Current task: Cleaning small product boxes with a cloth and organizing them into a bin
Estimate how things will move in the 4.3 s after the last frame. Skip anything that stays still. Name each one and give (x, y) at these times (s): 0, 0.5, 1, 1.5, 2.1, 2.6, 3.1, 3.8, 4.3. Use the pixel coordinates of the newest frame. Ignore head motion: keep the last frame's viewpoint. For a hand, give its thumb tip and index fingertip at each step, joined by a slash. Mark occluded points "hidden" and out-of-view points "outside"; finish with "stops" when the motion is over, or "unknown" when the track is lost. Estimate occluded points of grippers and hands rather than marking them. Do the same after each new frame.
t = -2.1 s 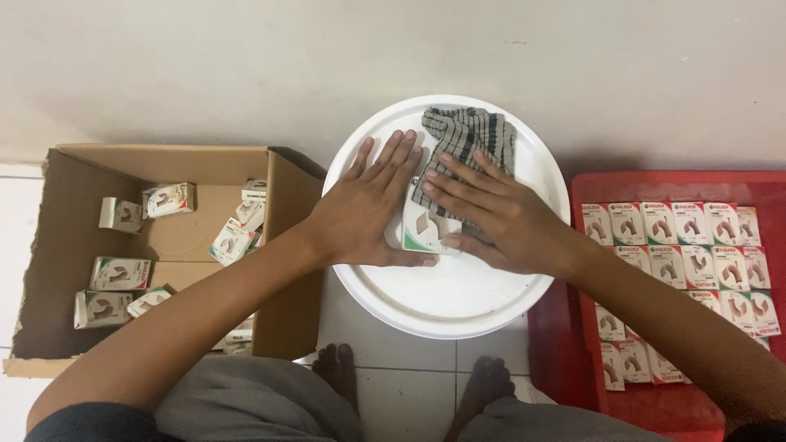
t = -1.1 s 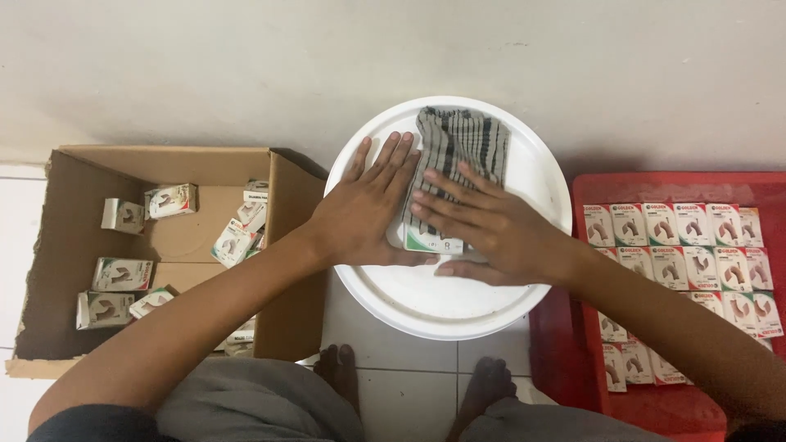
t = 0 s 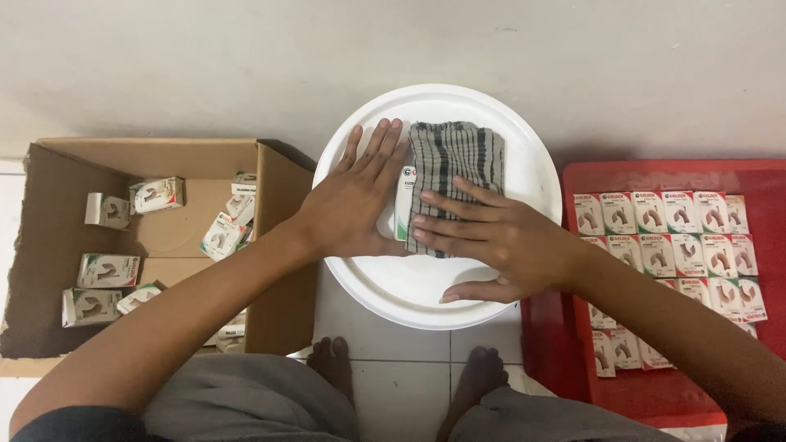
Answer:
small white cable clip box: (424, 205) (424, 204) (425, 204) (429, 205) (431, 209) (432, 216) (422, 223) (425, 209) (427, 203)
grey striped cloth: (456, 185) (456, 185) (485, 141) (488, 146) (488, 146) (488, 146) (488, 146) (473, 151) (481, 138)
left hand: (418, 252)/(409, 140) (419, 253)/(409, 141) (422, 256)/(406, 136) (408, 254)/(414, 149) (405, 181)/(417, 169) (414, 224)/(393, 197) (406, 270)/(391, 182) (426, 256)/(422, 159) (424, 254)/(419, 155)
right hand: (442, 299)/(415, 237) (436, 280)/(415, 232) (469, 186)/(458, 154) (457, 252)/(450, 156) (458, 220)/(453, 186) (457, 223)/(446, 186) (442, 267)/(445, 189) (460, 206)/(447, 196) (460, 174)/(454, 162)

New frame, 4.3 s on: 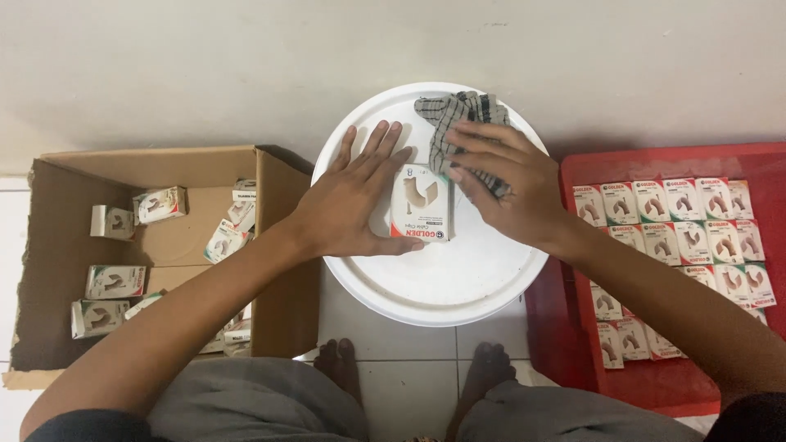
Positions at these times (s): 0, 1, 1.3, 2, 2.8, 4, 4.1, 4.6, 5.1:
grey striped cloth: (468, 136) (474, 135) (448, 163) (439, 167) (441, 163) (453, 154) (446, 178) (453, 181) (456, 181)
right hand: (452, 173)/(445, 161) (497, 125)/(497, 155) (432, 256)/(409, 200) (428, 268)/(398, 219) (428, 265)/(396, 209) (434, 238)/(411, 179) (435, 275)/(403, 225) (440, 293)/(404, 223) (444, 286)/(415, 225)

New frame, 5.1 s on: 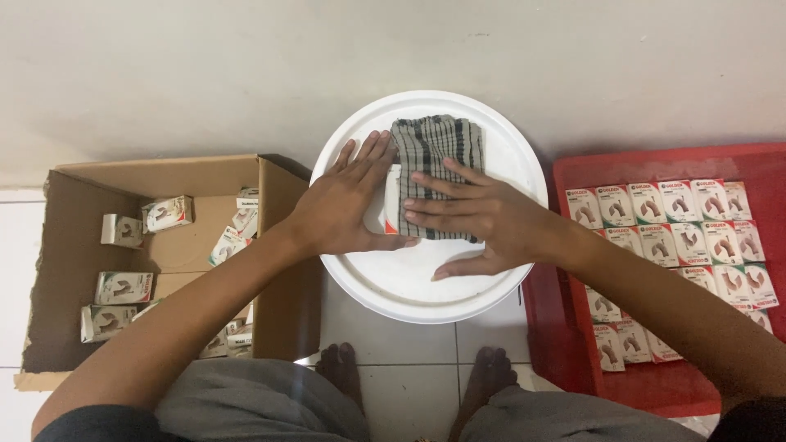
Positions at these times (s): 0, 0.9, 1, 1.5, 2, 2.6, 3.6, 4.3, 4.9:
grey striped cloth: (438, 176) (436, 174) (441, 151) (440, 147) (434, 150) (426, 172) (436, 164) (444, 166) (441, 171)
right hand: (436, 282)/(406, 222) (434, 266)/(413, 224) (435, 229)/(415, 179) (428, 225)/(406, 170) (414, 247)/(392, 187) (419, 272)/(387, 223) (428, 261)/(398, 203) (436, 262)/(407, 216) (436, 264)/(409, 223)

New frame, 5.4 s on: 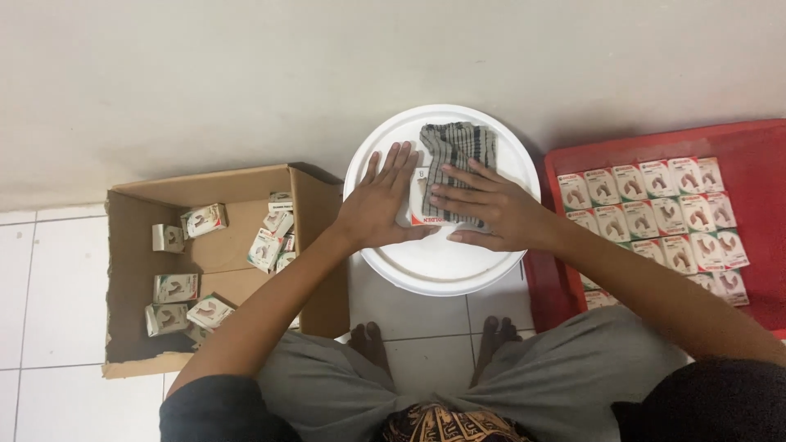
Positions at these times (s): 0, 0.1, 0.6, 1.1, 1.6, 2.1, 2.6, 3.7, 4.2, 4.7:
grey striped cloth: (459, 168) (460, 159) (455, 160) (456, 152) (458, 149) (453, 156) (446, 157) (454, 150) stops
right hand: (451, 239)/(432, 205) (445, 219)/(431, 179) (445, 227)/(430, 185) (451, 222)/(433, 178) (451, 235)/(430, 176) (449, 251)/(424, 199) (429, 247)/(412, 199) (439, 222)/(427, 166) (440, 214)/(427, 167) (446, 219)/(430, 168)

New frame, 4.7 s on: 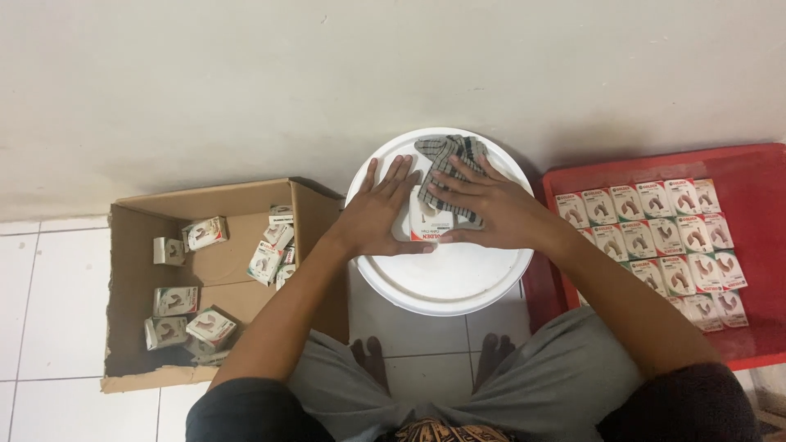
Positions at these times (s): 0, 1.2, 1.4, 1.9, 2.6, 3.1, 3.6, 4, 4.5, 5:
grey striped cloth: (452, 174) (450, 197) (458, 176) (458, 176) (445, 189) (444, 182) (445, 179) (441, 185) (446, 181) (454, 179)
right hand: (442, 242)/(427, 192) (450, 287)/(425, 241) (455, 253)/(436, 199) (455, 255)/(438, 199) (441, 279)/(422, 228) (442, 266)/(421, 217) (442, 267)/(419, 214) (434, 267)/(415, 221) (442, 258)/(420, 213) (456, 268)/(431, 208)

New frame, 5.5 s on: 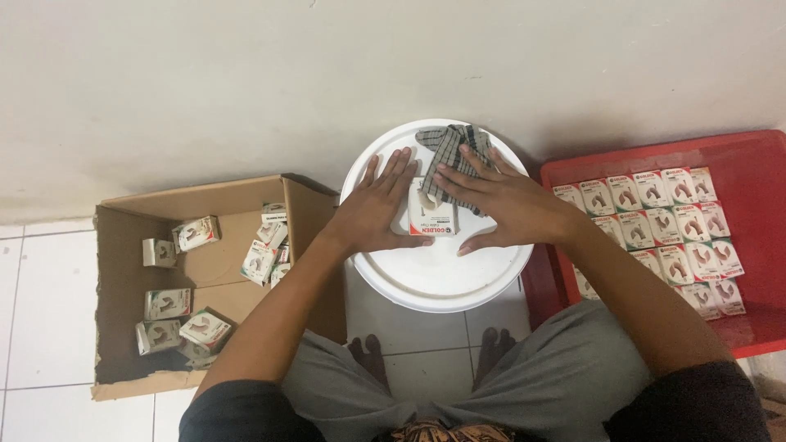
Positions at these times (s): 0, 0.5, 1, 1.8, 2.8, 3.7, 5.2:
grey striped cloth: (456, 163) (449, 165) (444, 167) (444, 166) (453, 165) (471, 161) (466, 156)
left hand: (433, 246)/(419, 167) (432, 246)/(418, 164) (430, 245)/(417, 166) (430, 244)/(416, 166) (431, 245)/(418, 166) (422, 242)/(406, 174) (413, 204)/(400, 188)
right hand: (461, 257)/(437, 186) (442, 261)/(423, 190) (439, 266)/(414, 199) (436, 248)/(419, 189) (449, 251)/(431, 190) (480, 220)/(467, 197) (438, 197)/(436, 173)

